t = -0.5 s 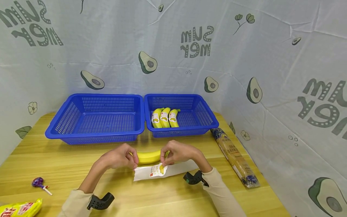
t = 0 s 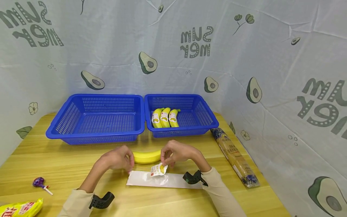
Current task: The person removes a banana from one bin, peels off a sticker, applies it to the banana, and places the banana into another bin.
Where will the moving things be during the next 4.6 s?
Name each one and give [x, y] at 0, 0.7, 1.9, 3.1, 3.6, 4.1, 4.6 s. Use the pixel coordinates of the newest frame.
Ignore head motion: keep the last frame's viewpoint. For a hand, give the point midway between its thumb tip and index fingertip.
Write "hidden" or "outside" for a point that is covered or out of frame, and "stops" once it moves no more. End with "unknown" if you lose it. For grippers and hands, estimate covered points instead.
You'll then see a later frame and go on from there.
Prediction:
white printed sticker: [158, 170] [154, 162] [150, 156] stops
left hand: [136, 171] [137, 170] [147, 157] [154, 158] [151, 158] [148, 159] [151, 158]
right hand: [169, 167] [165, 159] [161, 153] [157, 158] [158, 159] [160, 158] [156, 158]

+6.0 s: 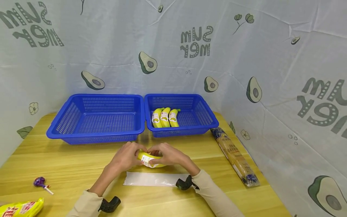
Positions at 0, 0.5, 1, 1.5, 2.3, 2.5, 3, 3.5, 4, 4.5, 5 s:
yellow banana: [150, 160] [153, 160] [159, 160] [169, 150] [174, 123] [174, 117] [177, 109] [179, 107] [183, 112] [183, 118] [180, 119]
white printed sticker: [148, 161] [152, 161] [161, 164] [170, 153] [173, 124] [174, 117] [176, 108] [178, 105] [182, 110] [181, 116] [179, 118]
left hand: [151, 159] [154, 157] [147, 138] [156, 137] [157, 130] stops
right hand: [153, 160] [156, 160] [166, 163] [175, 152] [180, 124] [180, 116] [183, 106] [187, 103] [189, 111] [189, 118] [188, 120]

